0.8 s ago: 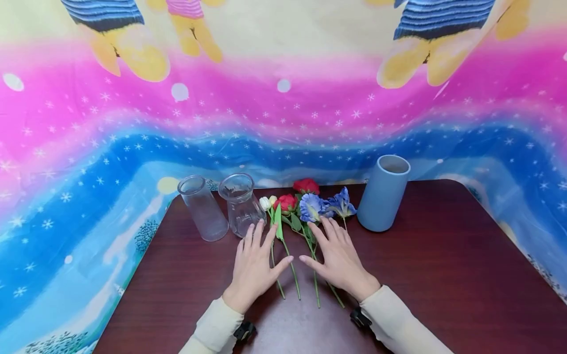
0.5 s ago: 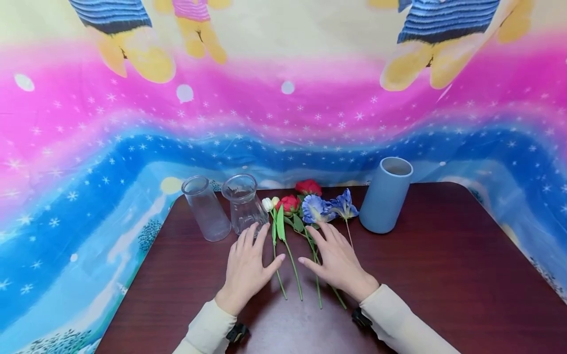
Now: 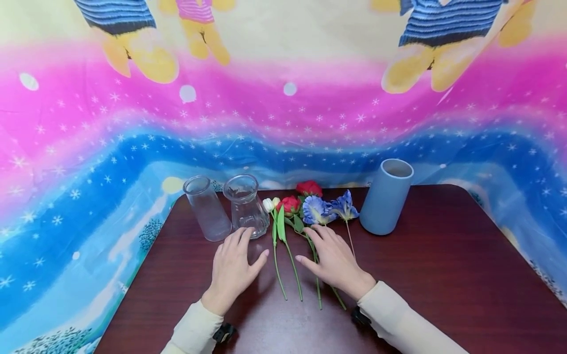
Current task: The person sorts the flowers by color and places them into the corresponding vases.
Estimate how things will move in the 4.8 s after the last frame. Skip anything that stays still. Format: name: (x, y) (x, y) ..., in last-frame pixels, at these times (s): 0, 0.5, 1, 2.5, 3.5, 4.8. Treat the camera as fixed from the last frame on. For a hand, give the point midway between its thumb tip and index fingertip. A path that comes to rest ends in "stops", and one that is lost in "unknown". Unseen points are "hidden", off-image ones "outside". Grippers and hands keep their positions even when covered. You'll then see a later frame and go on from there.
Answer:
left hand: (262, 241) (242, 236) (224, 229) (182, 189) (189, 195) (187, 201)
right hand: (303, 245) (293, 245) (287, 248) (279, 246) (285, 241) (276, 251)

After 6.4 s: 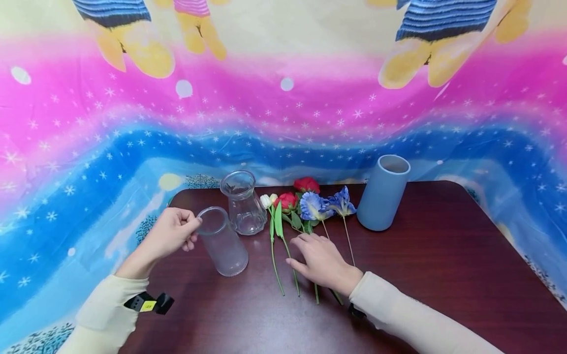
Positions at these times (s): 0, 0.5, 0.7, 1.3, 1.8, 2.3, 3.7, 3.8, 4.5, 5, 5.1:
white tulip: (283, 237) (283, 237) (283, 237) (283, 237) (283, 237) (283, 237) (286, 235) (286, 235) (287, 227) (284, 217) (282, 215)
right hand: (292, 252) (294, 251) (294, 250) (291, 247) (285, 244) (289, 250) (294, 250) (294, 249) (296, 243) (292, 236) (290, 235)

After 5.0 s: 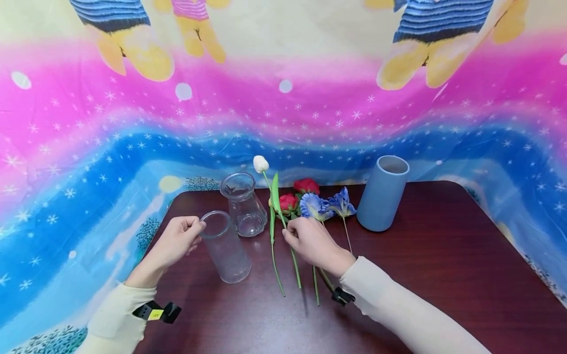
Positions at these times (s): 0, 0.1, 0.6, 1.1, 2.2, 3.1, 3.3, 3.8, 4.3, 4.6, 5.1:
white tulip: (282, 218) (279, 217) (267, 206) (252, 194) (231, 166) (215, 156) (210, 166) (207, 184) (205, 206) (208, 210) (210, 213)
right hand: (292, 237) (290, 236) (279, 229) (263, 220) (237, 193) (215, 181) (212, 188) (213, 205) (215, 219) (217, 223) (218, 224)

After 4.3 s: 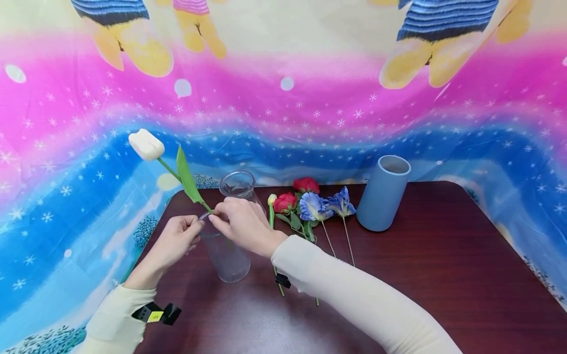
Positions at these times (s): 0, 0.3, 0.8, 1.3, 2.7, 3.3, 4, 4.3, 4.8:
white tulip: (205, 205) (208, 209) (209, 212) (212, 229) (218, 231) stops
pale yellow tulip: (272, 223) (272, 223) (272, 223) (272, 223) (272, 223) (272, 223) (272, 223) (272, 241) (273, 241)
right hand: (214, 218) (216, 222) (217, 223) (218, 221) (268, 216) (275, 232) (269, 250) (273, 248) (276, 250)

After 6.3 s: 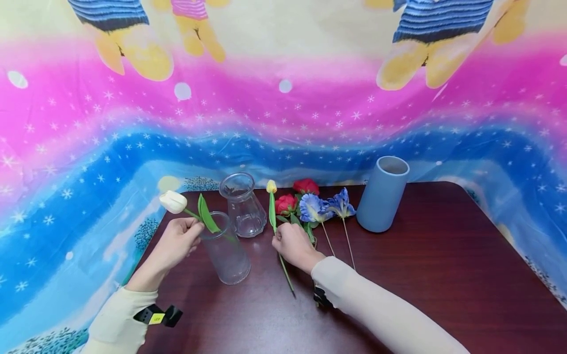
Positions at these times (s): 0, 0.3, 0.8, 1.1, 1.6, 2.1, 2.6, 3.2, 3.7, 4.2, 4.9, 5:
pale yellow tulip: (276, 235) (277, 234) (276, 230) (273, 226) (267, 216) (255, 202) (242, 189) (224, 175) (221, 163) (212, 170) (207, 195) (208, 197)
right hand: (285, 241) (286, 241) (283, 240) (280, 239) (274, 231) (262, 220) (248, 207) (226, 191) (221, 180) (212, 184) (211, 207) (213, 210)

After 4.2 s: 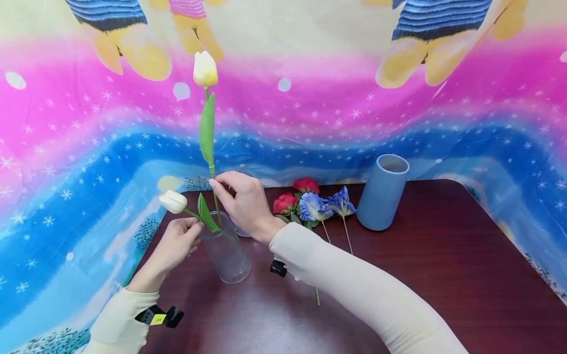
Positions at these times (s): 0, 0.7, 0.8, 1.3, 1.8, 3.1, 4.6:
pale yellow tulip: (212, 169) (207, 194) (207, 196) (213, 208) (215, 220) (220, 236) (220, 236)
right hand: (212, 184) (211, 207) (213, 210) (218, 220) (219, 220) (249, 220) (295, 230)

